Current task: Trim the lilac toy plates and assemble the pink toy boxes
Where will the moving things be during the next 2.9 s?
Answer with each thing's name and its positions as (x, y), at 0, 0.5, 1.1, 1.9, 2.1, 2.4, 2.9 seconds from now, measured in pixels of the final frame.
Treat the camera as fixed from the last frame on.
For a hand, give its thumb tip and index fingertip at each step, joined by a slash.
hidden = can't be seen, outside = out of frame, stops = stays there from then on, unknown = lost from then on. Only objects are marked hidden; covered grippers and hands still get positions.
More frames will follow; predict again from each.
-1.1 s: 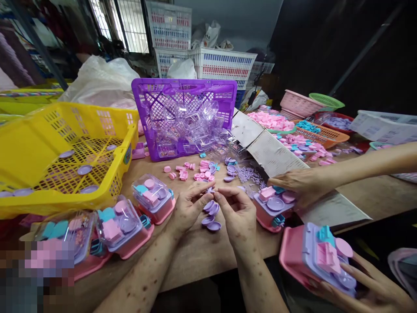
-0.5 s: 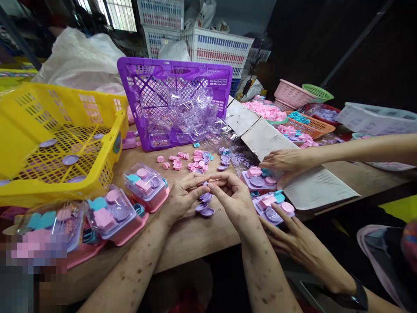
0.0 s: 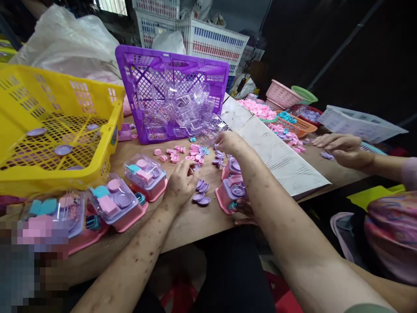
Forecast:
bunch of lilac toy plates: (201, 193) (203, 196) (205, 193) (114, 162) (82, 152) stops
single lilac toy plate: hidden hidden hidden (181, 193) (178, 191) (194, 168) hidden
left hand: (196, 170)/(197, 165) (207, 198)/(207, 186) (210, 202)/(208, 193) (81, 98)/(64, 108) (87, 110)/(68, 104) (93, 130)/(83, 138) (17, 153)/(20, 167)
right hand: (212, 132)/(215, 141) (239, 169)/(236, 171) (259, 188)/(253, 183) (195, 206)/(189, 198) (178, 195)/(173, 186) (187, 169)/(191, 164) (159, 153)/(152, 151)

